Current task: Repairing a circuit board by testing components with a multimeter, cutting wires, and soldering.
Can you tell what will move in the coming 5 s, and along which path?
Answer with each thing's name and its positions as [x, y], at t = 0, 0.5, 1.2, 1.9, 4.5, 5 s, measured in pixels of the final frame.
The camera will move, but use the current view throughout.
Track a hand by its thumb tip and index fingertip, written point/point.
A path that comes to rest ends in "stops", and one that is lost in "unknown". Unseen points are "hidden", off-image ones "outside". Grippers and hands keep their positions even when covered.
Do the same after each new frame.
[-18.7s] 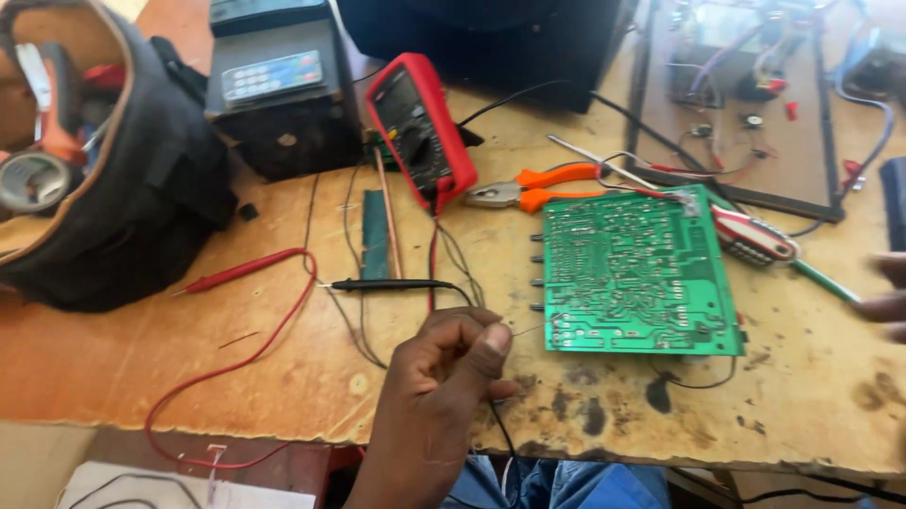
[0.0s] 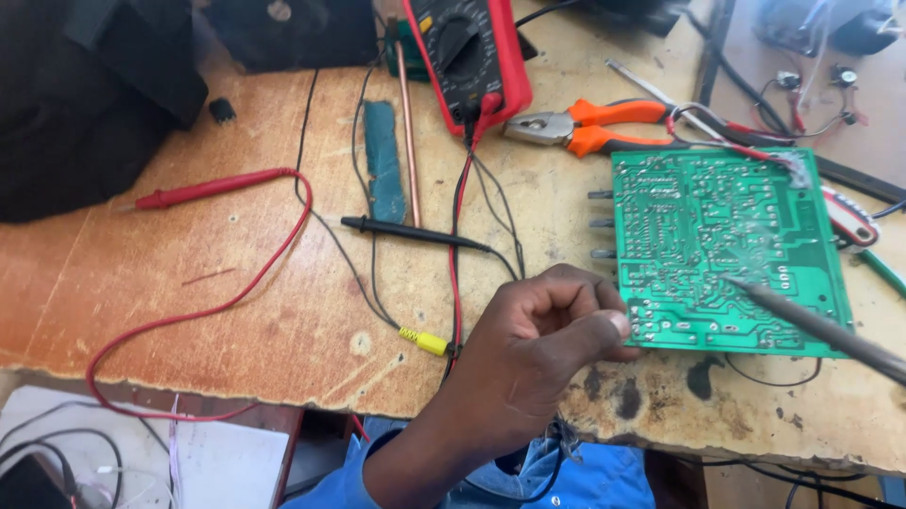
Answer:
green circuit board with heatsink: [725, 252] [725, 252] [725, 252] [725, 252] [805, 319] [716, 300]
left hand: [629, 322]/[575, 351] [614, 328]/[571, 352] [705, 124]/[665, 146] [558, 148]/[539, 131] [657, 391]/[680, 354] [625, 335]/[653, 357]

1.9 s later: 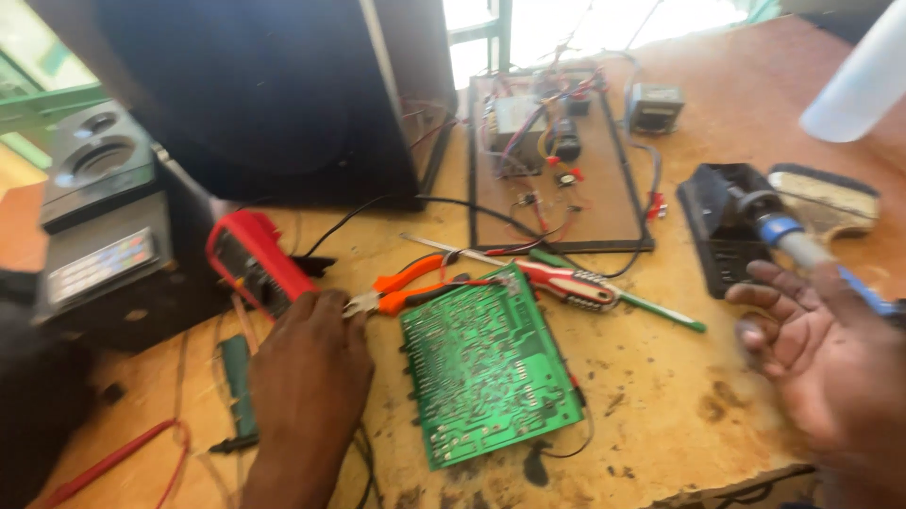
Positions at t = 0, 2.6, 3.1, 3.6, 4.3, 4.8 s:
green circuit board with heatsink: [486, 368] [536, 392] [525, 383] [497, 374] stops
large black subwoofer cabinet: [276, 92] [276, 92] [276, 92] [276, 92] [293, 71] [288, 106]
left hand: [360, 319]/[347, 311] [420, 506]/[429, 467] [435, 452]/[459, 463] [377, 199]/[313, 160] [322, 145]/[146, 55] [261, 188]/[144, 109]

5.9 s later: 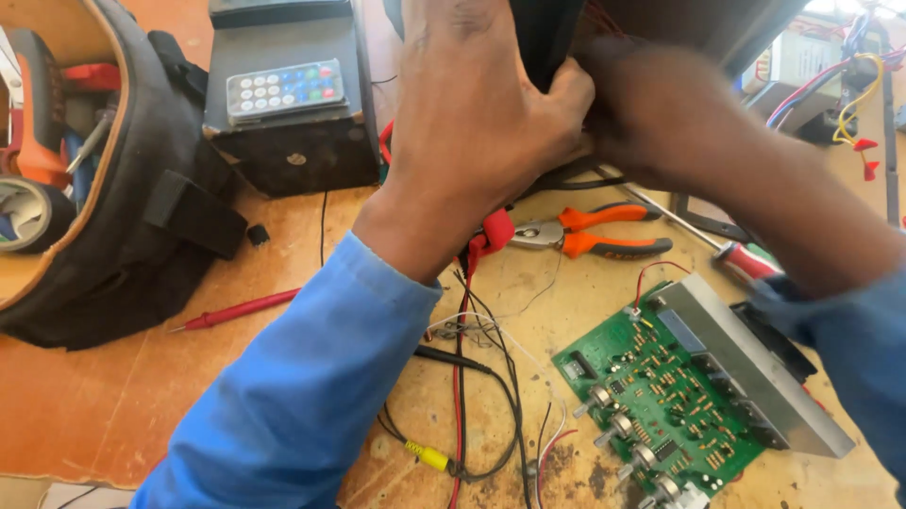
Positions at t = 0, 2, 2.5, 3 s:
green circuit board with heatsink: [694, 396] [648, 394] [641, 399] [654, 409]
large black subwoofer cabinet: [609, 49] [551, 181] stops
left hand: [560, 65]/outside [599, 358]/[580, 370] [562, 369]/[577, 358] [563, 377]/[575, 351]

